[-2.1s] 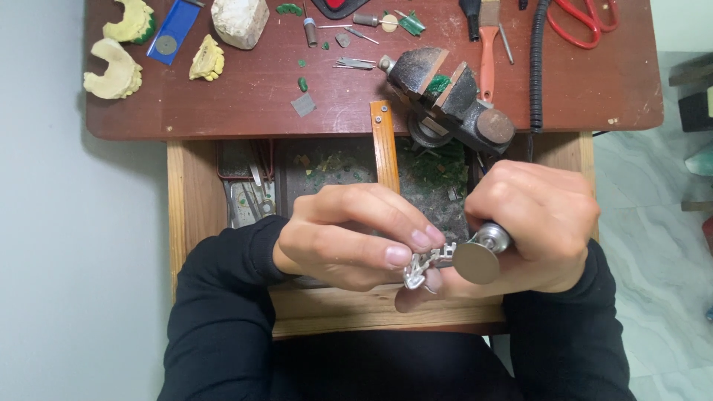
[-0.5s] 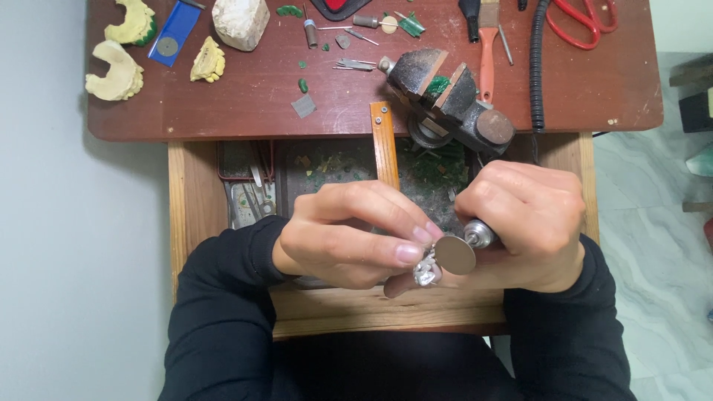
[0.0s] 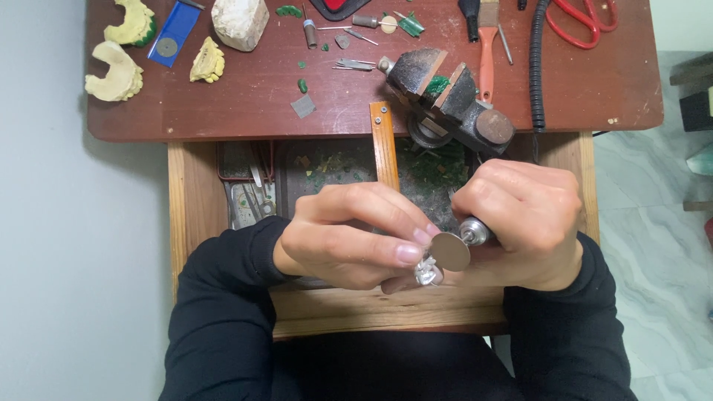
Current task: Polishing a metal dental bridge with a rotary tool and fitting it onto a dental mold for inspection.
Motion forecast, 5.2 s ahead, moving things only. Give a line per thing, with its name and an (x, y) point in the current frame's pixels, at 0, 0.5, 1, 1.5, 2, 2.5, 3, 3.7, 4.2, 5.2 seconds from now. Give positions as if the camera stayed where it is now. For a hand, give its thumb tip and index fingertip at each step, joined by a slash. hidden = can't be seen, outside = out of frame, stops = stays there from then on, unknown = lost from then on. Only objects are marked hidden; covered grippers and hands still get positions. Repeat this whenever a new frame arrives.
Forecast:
silver metal dental bridge: (428, 270) (418, 261) (414, 266) (425, 273) (423, 277) (426, 276) (425, 274) (423, 278) (424, 284) (426, 288)
rotary tool with polishing disc: (476, 231) (499, 239) (500, 246) (480, 238) (473, 236) (472, 233) (496, 234) (486, 233) (492, 243) (478, 241)
left hand: (430, 271)/(414, 252) (423, 273)/(400, 265) (425, 280)/(397, 266) (416, 283)/(413, 278) (404, 280)/(415, 271) (418, 271)/(418, 277) (429, 275)/(418, 285) (430, 279)/(419, 289) (397, 277)/(416, 303) (407, 280)/(419, 305)
right hand: (426, 236)/(468, 220) (411, 272)/(487, 230) (418, 278)/(486, 230) (421, 264)/(467, 225) (422, 255)/(465, 223) (426, 242)/(464, 222) (427, 272)/(484, 223) (427, 263)/(477, 219) (429, 276)/(477, 226) (429, 257)/(467, 227)

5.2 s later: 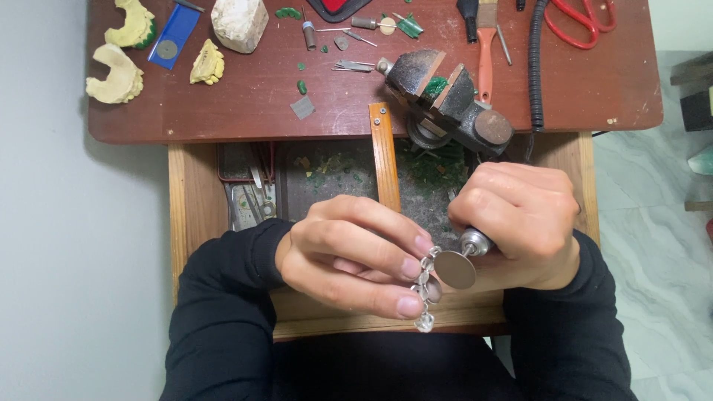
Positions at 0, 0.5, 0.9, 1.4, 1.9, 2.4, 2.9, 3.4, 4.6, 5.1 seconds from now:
silver metal dental bridge: (424, 287) (425, 289) (425, 290) (423, 288) (421, 286) (422, 289) (418, 284) (433, 278) (405, 272) (406, 274)
rotary tool with polishing disc: (476, 241) (470, 244) (474, 242) (470, 240) (480, 238) (471, 245) (481, 239) (483, 245) (504, 243) (514, 247)
left hand: (405, 280)/(417, 305) (398, 278)/(418, 306) (408, 280)/(417, 305) (409, 278)/(416, 299) (432, 290)/(411, 297) (410, 281)/(416, 302) (435, 293)/(406, 292) (431, 306)/(426, 297) (377, 276)/(362, 250) (436, 286)/(377, 277)
right hand: (427, 257)/(465, 227) (430, 250)/(461, 230) (431, 249)/(465, 229) (429, 266)/(460, 225) (421, 260)/(467, 223) (434, 266)/(462, 230) (422, 264)/(468, 223) (425, 289)/(470, 234) (411, 308)/(491, 235) (423, 253)/(485, 235)

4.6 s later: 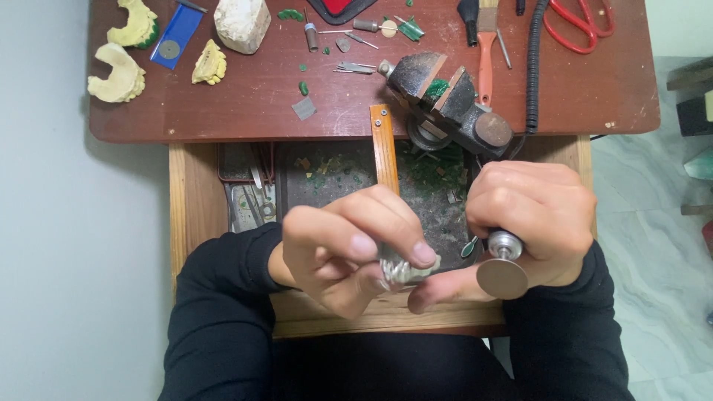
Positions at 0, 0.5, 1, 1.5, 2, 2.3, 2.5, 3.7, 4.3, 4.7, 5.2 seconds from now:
silver metal dental bridge: (405, 271) (407, 273) (418, 287) (421, 298) (420, 293) (419, 293) (412, 288) (429, 264) (424, 265) (423, 280) (428, 293)
rotary tool with polishing disc: (504, 243) (514, 248) (484, 242) (473, 239) (483, 238) (480, 235) (476, 240) (500, 245) (498, 245) (501, 244) (495, 240)
left hand: (378, 274)/(363, 248) (436, 285)/(378, 275) (396, 302)/(404, 318) (402, 294)/(415, 326) (405, 312)/(410, 328) (397, 301)/(405, 328) (385, 299)/(391, 318) (416, 270)/(422, 225) (413, 278)/(423, 219) (399, 282)/(421, 225) (422, 266)/(429, 236)
right hand: (411, 308)/(490, 236) (423, 253)/(485, 235) (417, 252)/(468, 232) (439, 224)/(461, 231) (430, 253)/(466, 228) (434, 246)/(465, 227) (437, 250)/(461, 228) (420, 286)/(478, 231) (417, 286)/(476, 232) (430, 292)/(479, 230) (434, 306)/(481, 228)

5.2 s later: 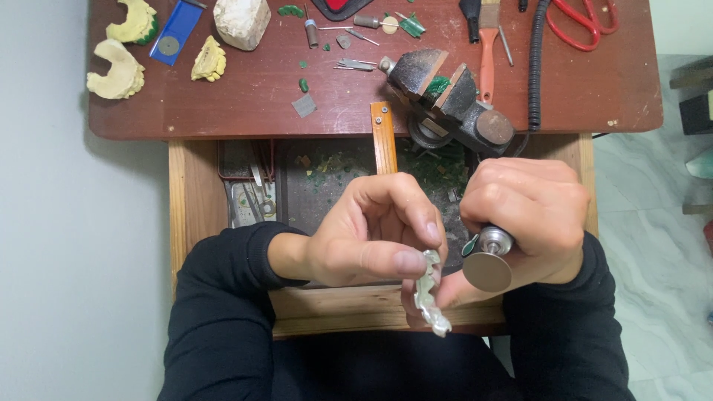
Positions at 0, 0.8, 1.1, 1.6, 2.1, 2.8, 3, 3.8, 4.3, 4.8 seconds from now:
silver metal dental bridge: (427, 293) (437, 273) (437, 271) (437, 264) (430, 257) (419, 242) (418, 242) (428, 243) (441, 239) (439, 241)
rotary tool with polishing disc: (495, 239) (519, 261) (518, 261) (520, 262) (517, 261) (530, 262) (533, 264) (535, 283) (553, 288) (558, 257)
left hand: (421, 265)/(427, 236) (406, 267)/(423, 242) (406, 273)/(423, 242) (423, 291)/(419, 236) (425, 269)/(413, 241) (411, 261)/(391, 233) (410, 255)/(390, 235) (399, 253)/(393, 248) (378, 243)/(405, 240) (428, 274)/(418, 229)
right hand: (433, 306)/(481, 228) (427, 312)/(485, 239) (425, 301)/(489, 240) (425, 271)/(488, 242) (417, 259)/(486, 241) (432, 251)/(496, 240) (430, 239)/(468, 217) (450, 238)/(466, 217) (458, 233)/(480, 215) (447, 266)/(503, 222)

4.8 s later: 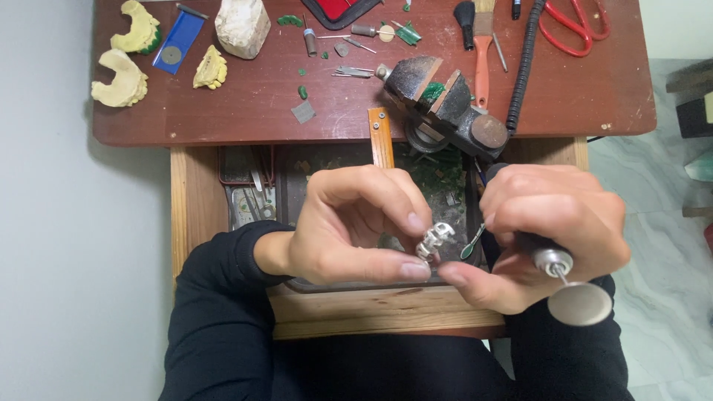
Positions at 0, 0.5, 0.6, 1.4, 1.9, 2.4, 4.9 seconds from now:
silver metal dental bridge: (433, 242) (427, 276) (429, 275) (430, 279) (426, 285) (427, 283) (417, 200)
rotary tool with polishing disc: (549, 256) (478, 232) (474, 234) (472, 233) (468, 236) (471, 237) hidden
left hand: (424, 274)/(413, 230) (412, 303)/(425, 247) (416, 302)/(428, 246) (416, 307)/(430, 251) (415, 307)/(431, 255) (414, 302)/(430, 255) (409, 218)/(416, 155)
right hand: (442, 267)/(496, 223) (424, 339)/(466, 233) (421, 340)/(462, 236) (422, 319)/(462, 233) (425, 349)/(460, 236) (434, 352)/(461, 239) unknown

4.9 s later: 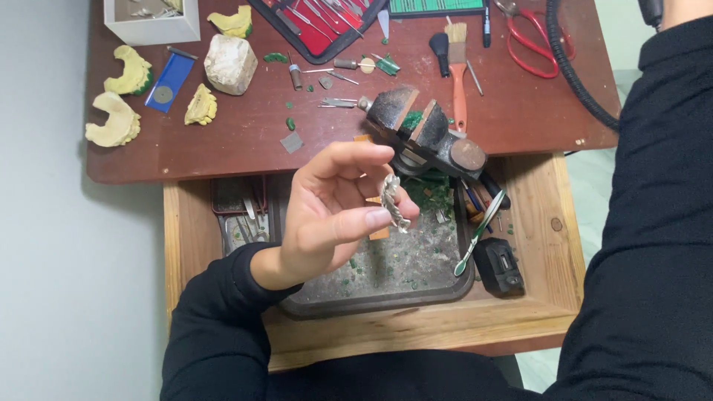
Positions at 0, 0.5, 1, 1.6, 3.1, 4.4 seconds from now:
silver metal dental bridge: (391, 202) (407, 218) (446, 326) (402, 353) (401, 201) (411, 215)
small yellow dental mold: (200, 106) (200, 106) (200, 106) (231, 99) (414, 204) (404, 213)
left hand: (385, 218)/(386, 161) (404, 239)/(399, 193) (443, 333)/(467, 321) (392, 349)/(423, 362) (408, 230)/(386, 206) (405, 225)/(410, 196)

